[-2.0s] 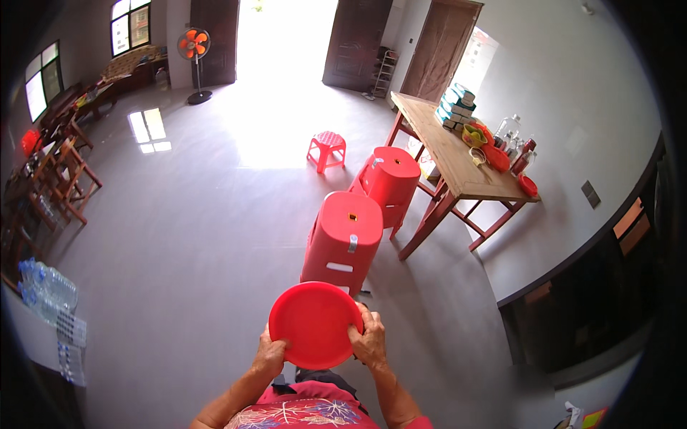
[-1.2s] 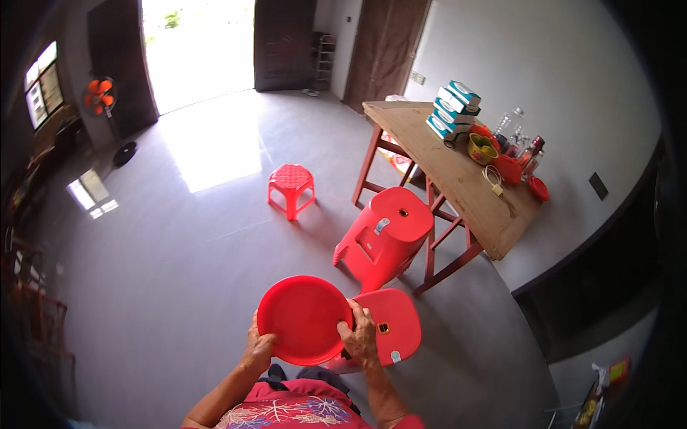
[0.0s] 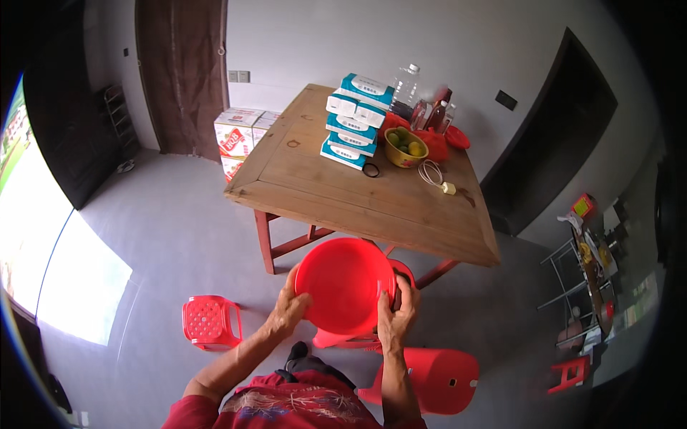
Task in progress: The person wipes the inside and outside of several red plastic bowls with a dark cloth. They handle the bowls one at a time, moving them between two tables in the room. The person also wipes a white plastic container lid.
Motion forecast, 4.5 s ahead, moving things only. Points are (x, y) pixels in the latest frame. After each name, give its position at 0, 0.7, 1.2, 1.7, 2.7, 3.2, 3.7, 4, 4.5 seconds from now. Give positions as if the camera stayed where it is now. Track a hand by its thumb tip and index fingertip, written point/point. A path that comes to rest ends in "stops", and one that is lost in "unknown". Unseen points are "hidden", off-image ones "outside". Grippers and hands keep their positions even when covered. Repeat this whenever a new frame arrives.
red plastic bowl: (345, 285) (365, 196) (388, 194) (387, 196) (391, 172) (369, 185) (338, 171) (321, 161) (322, 167)
dark brown cloth: (396, 299) (377, 214) (408, 188) (415, 192) (426, 170) (360, 127) (308, 127) (319, 124) (285, 137)
left hand: (306, 298)/(307, 262) (338, 197)/(343, 178) (369, 189)/(365, 176) (364, 189)/(365, 168) (365, 169)/(367, 166) (344, 175)/(347, 169) (309, 157)/(321, 157) (297, 151)/(307, 152) (295, 154)/(306, 152)
right hand: (383, 292)/(398, 275) (391, 207)/(403, 200) (411, 209)/(422, 208) (413, 211)/(419, 206) (425, 185)/(429, 180) (378, 183)/(383, 156) (315, 182)/(317, 164) (336, 168)/(349, 154) (305, 193)/(297, 177)

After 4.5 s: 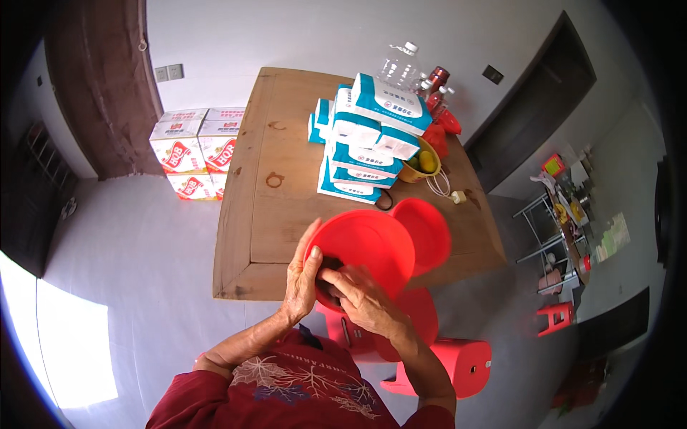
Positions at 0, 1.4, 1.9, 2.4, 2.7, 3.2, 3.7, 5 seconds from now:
red plastic bowl: (361, 257) (339, 179) (339, 175) (333, 162) (333, 162) (298, 220) (310, 248) (309, 249)
dark brown cloth: (331, 275) (372, 166) (372, 166) (372, 166) (372, 166) (372, 166) (277, 247) (304, 264)
left hand: (316, 246)/(322, 225) (315, 164)/(313, 155) (317, 158)/(315, 152) (314, 149)/(313, 142) (316, 148)/(316, 141) (266, 211)/(271, 203) (277, 237)/(283, 228) (281, 241)/(281, 228)
right hand: (339, 289)/(325, 274) (335, 203)/(348, 189) (332, 198)/(342, 192) (332, 189)/(345, 180) (332, 188)/(349, 180) (336, 225)/(346, 211) (291, 248)/(287, 234) (323, 264)/(329, 265)

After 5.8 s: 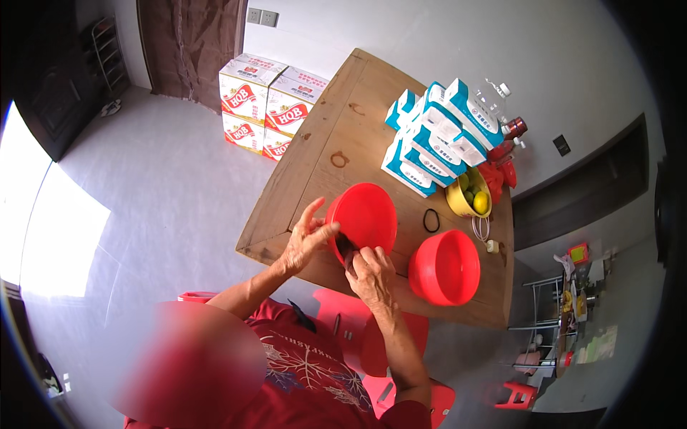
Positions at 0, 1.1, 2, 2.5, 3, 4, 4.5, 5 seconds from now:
red plastic bowl: (362, 223) (351, 227) (348, 234) (348, 255) (345, 247) (345, 253) (345, 247) (339, 221)
dark brown cloth: (348, 250) (317, 248) (329, 264) (383, 199) (358, 246) (317, 259) (312, 232) (409, 252)
left hand: (338, 228)/(327, 204) (309, 220)/(326, 224) (324, 231)/(318, 201) (333, 229)/(339, 218) (326, 238)/(329, 211) (311, 228)/(321, 218) (297, 218)/(316, 219) (295, 223)/(301, 207)
right hand: (349, 268)/(355, 262) (306, 262)/(313, 241) (332, 281)/(334, 268) (367, 226)/(372, 206) (361, 271)/(375, 238) (317, 264)/(316, 253) (316, 240)/(315, 229) (395, 262)/(405, 256)

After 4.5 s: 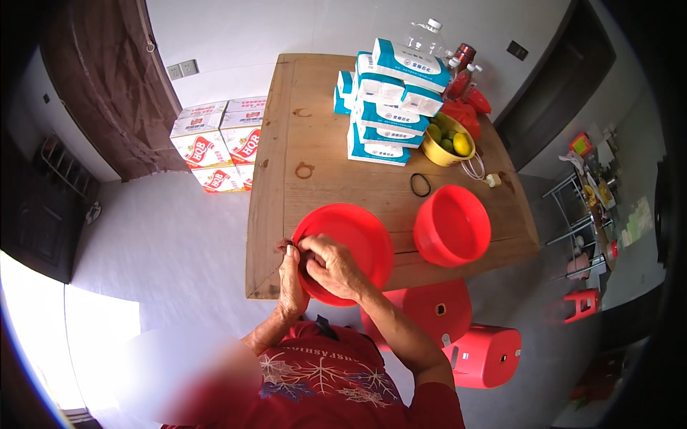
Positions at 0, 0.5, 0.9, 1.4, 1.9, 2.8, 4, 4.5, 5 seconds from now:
red plastic bowl: (343, 253) (329, 230) (343, 225) (342, 203) (335, 248) (312, 226) (352, 274) (371, 250) (342, 272)
dark brown cloth: (299, 257) (401, 237) (402, 229) (338, 224) (337, 212) (350, 237) (388, 227) (322, 282) (375, 221)
left hand: (287, 247)/(307, 238) (288, 251)/(289, 232) (348, 273)/(336, 241) (341, 263)/(346, 244) (335, 273)/(343, 254) (277, 242)/(293, 217) (334, 310)/(347, 287) (340, 316)/(344, 274) (337, 319)/(335, 297)
right hand: (312, 259)/(307, 250) (393, 249)/(402, 239) (385, 233)/(394, 227) (329, 248)/(336, 239) (336, 239)/(332, 229) (346, 258)/(346, 241) (389, 231)/(389, 223) (324, 289)/(320, 285) (374, 225)/(374, 219)

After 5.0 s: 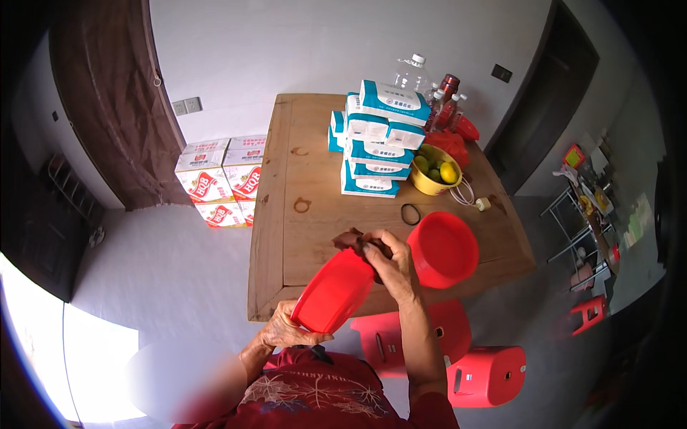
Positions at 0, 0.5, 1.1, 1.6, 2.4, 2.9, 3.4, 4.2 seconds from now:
red plastic bowl: (334, 292) (319, 304) (302, 259) (305, 249) (342, 253) (326, 231) (314, 217) (314, 217)
dark brown cloth: (362, 246) (321, 256) (330, 266) (285, 273) (381, 268) (420, 307) (438, 311) (454, 279)
left hand: (331, 336)/(328, 315) (319, 344)/(316, 311) (288, 286)/(284, 256) (272, 269)/(284, 255) (307, 260)/(322, 255) (334, 267)/(335, 258) (324, 253)/(325, 235) (340, 289)/(341, 274)
right hand: (361, 249)/(361, 244) (335, 274)/(340, 267) (331, 289)/(336, 281) (290, 302)/(286, 293) (375, 273)/(379, 264) (417, 301)/(429, 283) (441, 282)/(444, 277) (470, 264)/(470, 260)

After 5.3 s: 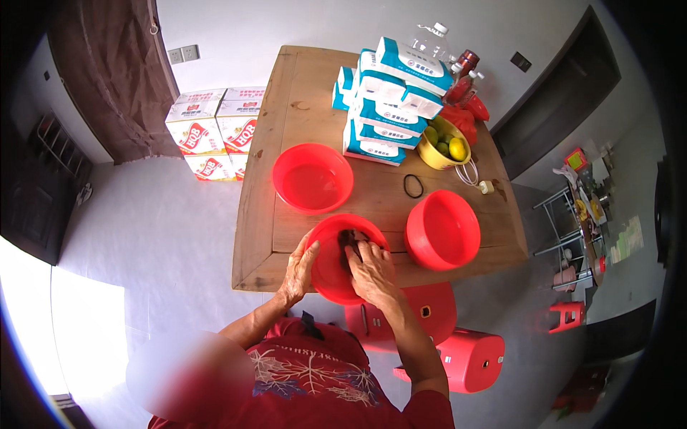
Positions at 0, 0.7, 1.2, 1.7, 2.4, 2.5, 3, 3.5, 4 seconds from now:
dark brown cloth: (350, 246) (360, 248) (330, 241) (321, 250) (312, 247) (323, 229) (319, 280) (313, 263) (332, 270)
left hand: (318, 242)/(321, 227) (316, 246)/(318, 229) (316, 243)/(321, 228) (306, 241)/(312, 229) (295, 243)/(314, 240) (305, 242)/(309, 227) (298, 248)/(310, 233) (296, 257)/(303, 233) (324, 250)/(311, 213)
right hand: (354, 272)/(350, 249) (355, 268)/(358, 259) (336, 256)/(330, 236) (316, 257)/(319, 243) (310, 253)/(309, 240) (319, 233)/(325, 220) (318, 295)/(324, 292) (307, 286)/(307, 266) (336, 289)/(339, 283)

